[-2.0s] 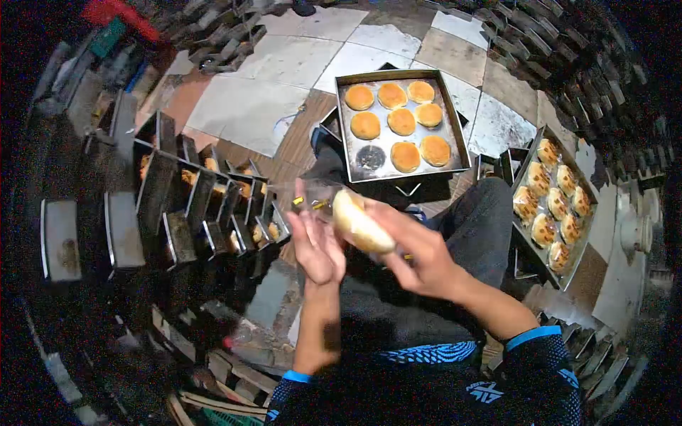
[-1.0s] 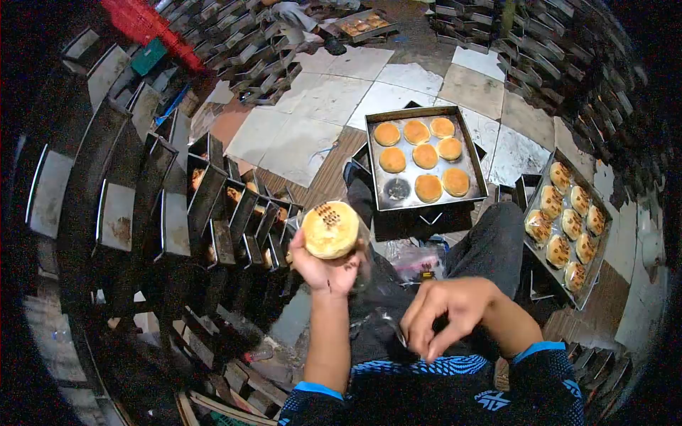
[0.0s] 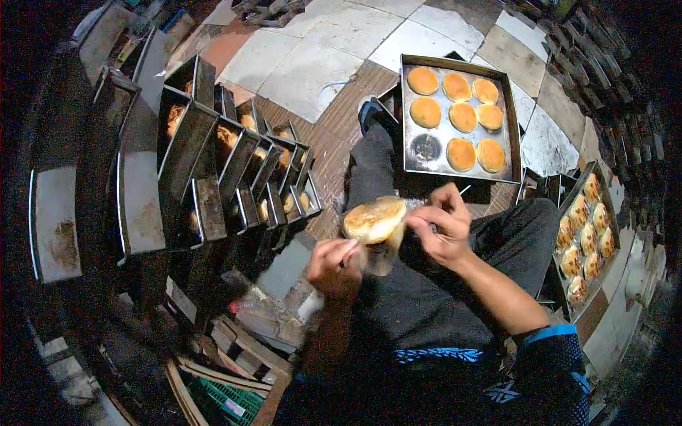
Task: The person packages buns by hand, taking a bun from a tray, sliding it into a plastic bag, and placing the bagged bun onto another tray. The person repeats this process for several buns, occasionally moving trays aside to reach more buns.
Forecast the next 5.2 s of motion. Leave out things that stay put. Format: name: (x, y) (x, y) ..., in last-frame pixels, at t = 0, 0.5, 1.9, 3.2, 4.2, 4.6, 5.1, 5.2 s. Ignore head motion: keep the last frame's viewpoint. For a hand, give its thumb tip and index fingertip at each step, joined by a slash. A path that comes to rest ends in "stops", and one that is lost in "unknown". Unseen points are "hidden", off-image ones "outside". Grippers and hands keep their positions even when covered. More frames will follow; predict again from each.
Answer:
round golden bun: (374, 219) (374, 258) (432, 150) stops
round golden bun: (460, 154) (460, 154) (460, 154) (502, 153) (514, 334) (498, 364) (490, 354) (493, 364)
clear printed plastic bag: (375, 226) (374, 258) (432, 150) stops
clear printed plastic bag: hidden hidden hidden (413, 188) (552, 267) (445, 310) (391, 340) (404, 402)
stack of clear plastic bags: (452, 251) (452, 251) (466, 269) (445, 253) stops
left hand: (356, 242)/(351, 239) (342, 283)/(338, 283) (470, 250)/(463, 234) (363, 174)/(366, 175) (363, 358)/(520, 251) (368, 350)/(470, 244) (401, 367)/(418, 247) (414, 408)/(447, 265)
right hand: (406, 218)/(411, 211) (422, 247)/(424, 257) (487, 255)/(487, 245) (524, 151)/(512, 151) (497, 329)/(500, 339) (478, 346)/(480, 357) (473, 342)/(467, 345) (478, 350)/(471, 356)

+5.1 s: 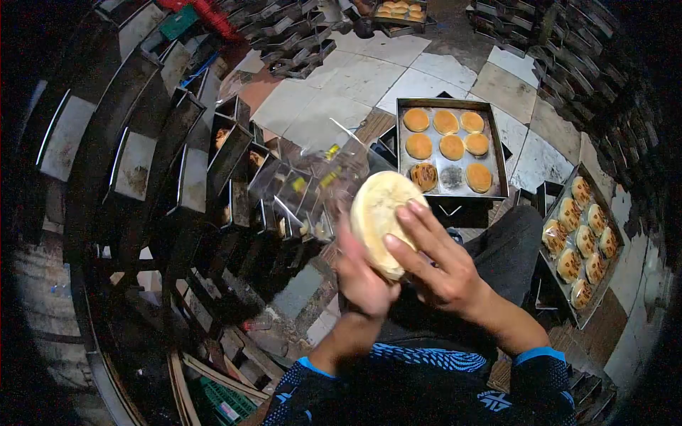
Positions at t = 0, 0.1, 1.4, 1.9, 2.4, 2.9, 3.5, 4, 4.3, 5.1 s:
round golden bun: (388, 222) (390, 228) (376, 205) (374, 240) (366, 216) (356, 261) (449, 177) stops
clear printed plastic bag: (311, 181) (302, 179) (376, 211) (374, 250) (367, 217) (359, 263) (449, 177) stops
stack of clear plastic bags: (420, 242) (420, 242) (420, 242) (420, 242) (420, 242) (420, 242) (420, 242) (437, 253) (443, 259) (429, 266)
left hand: (332, 235)/(357, 186) (332, 249)/(364, 182) (344, 200)/(377, 187) (347, 238)/(337, 232) (343, 205)/(337, 203) (330, 288)/(329, 284) (381, 213)/(375, 212) (432, 238)/(433, 224) (439, 240)/(432, 221) (430, 246)/(428, 228)
right hand: (410, 262)/(387, 238) (414, 268)/(392, 248) (412, 246)/(413, 226) (409, 224)/(407, 215) (367, 189)/(374, 190) (410, 237)/(413, 243) (460, 178)/(469, 179) (446, 240)/(448, 230) (458, 233)/(459, 229) (478, 218)/(476, 211)

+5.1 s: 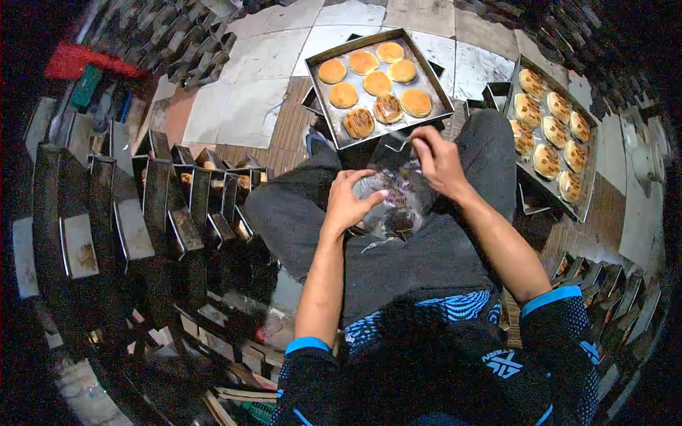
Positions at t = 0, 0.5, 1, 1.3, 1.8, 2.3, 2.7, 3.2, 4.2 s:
round golden bun: (416, 102) (416, 102) (416, 102) (416, 102) (415, 104) (365, 136) (305, 146) (294, 166) (292, 188)
clear printed plastic bag: (392, 170) (358, 166) (340, 144) (328, 133) (330, 139) (356, 142) (306, 150) (294, 171) (288, 189)
left hand: (380, 191)/(370, 173) (291, 164)/(340, 150) (307, 150)/(311, 144) (285, 153)/(288, 156) (291, 148)/(298, 152) (313, 141)/(313, 139) (287, 166)/(302, 134) (261, 168)/(289, 141) (276, 206)/(270, 201)
right hand: (417, 144)/(413, 137) (406, 166)/(397, 162) (379, 128)/(375, 121) (373, 92)/(381, 101) (401, 90)/(411, 92) (384, 128)/(377, 114) (343, 205)/(309, 171) (372, 293)/(373, 283) (319, 170)/(319, 165)

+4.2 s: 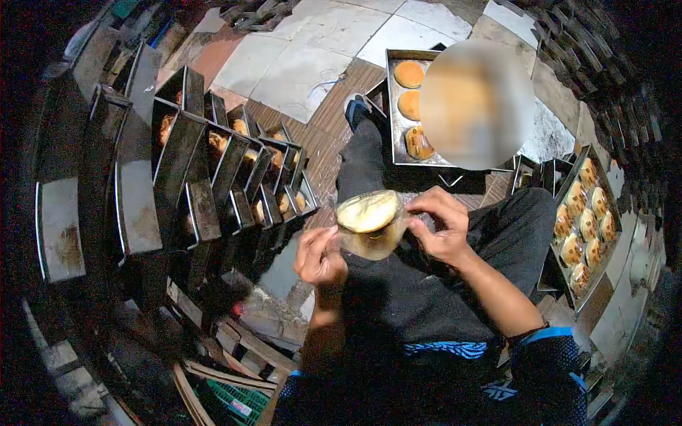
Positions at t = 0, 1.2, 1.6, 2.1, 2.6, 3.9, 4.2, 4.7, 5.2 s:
round golden bun: (370, 222) (464, 156) (476, 149) (488, 142) stops
round golden bun: (410, 104) (410, 104) (410, 104) (410, 104) (410, 104) (410, 106) (446, 101) (435, 216) (434, 227)
clear printed plastic bag: (370, 226) (464, 157) (476, 150) (488, 142) stops
clear printed plastic bag: hidden hidden hidden (490, 221) (443, 216) (362, 193) (374, 159) (449, 253) (462, 291)
left hand: (339, 232)/(336, 226) (405, 205)/(398, 199) (441, 236)/(438, 232) (424, 194)/(424, 188) (390, 211)/(406, 175) (326, 195)/(326, 194) (333, 168)/(333, 171) (406, 221)/(404, 164) (365, 210)/(400, 174)
right hand: (408, 214)/(412, 209) (479, 145)/(476, 153) (456, 234)/(457, 229) (513, 204)/(515, 187) (480, 247)/(477, 243) (404, 90)/(414, 93) (464, 93)/(455, 96) (433, 272)/(424, 234) (422, 321)/(425, 309)

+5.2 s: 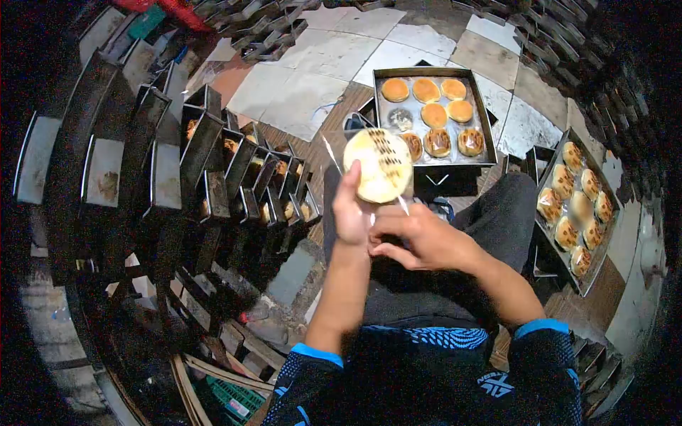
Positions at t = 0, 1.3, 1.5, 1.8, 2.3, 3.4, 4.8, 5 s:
round golden bun: (377, 165) (353, 178) (360, 207) (347, 223) (401, 117) stops
clear printed plastic bag: (373, 170) (355, 180) (361, 208) (349, 224) (401, 117) stops
left hand: (331, 163)/(360, 143) (317, 171)/(314, 172) (324, 220)/(322, 220) (317, 229)/(314, 228) (290, 177)/(293, 173) (121, 425)/(120, 409) (421, 215)/(414, 212) (427, 225)/(416, 199)
right hand: (382, 252)/(384, 241) (360, 142)/(363, 145) (384, 187)/(388, 199) (380, 197)/(380, 191) (405, 116)/(409, 121) (368, 207)/(361, 200) (441, 216)/(439, 204) (446, 220)/(444, 197)

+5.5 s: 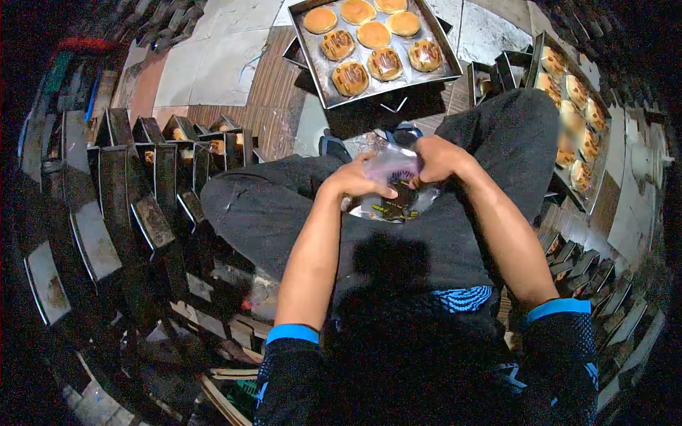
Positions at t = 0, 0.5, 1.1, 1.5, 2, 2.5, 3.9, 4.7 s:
stack of clear plastic bags: (393, 186) (389, 175) (384, 142) (469, 129) (436, 153) (437, 166) (373, 153) (372, 190)
left hand: (394, 198)/(381, 159) (386, 188)/(386, 147) (349, 146)/(341, 95) (433, 142)/(369, 74) (371, 175)/(419, 141) (434, 176)/(429, 157) (396, 182)/(396, 181) (389, 192)/(378, 181)
right hand: (414, 180)/(414, 158) (408, 172)/(419, 123) (433, 189)/(431, 118) (524, 219)/(530, 190) (420, 241)/(443, 195) (494, 139)/(511, 121) (412, 183)/(415, 165) (393, 184)/(378, 160)

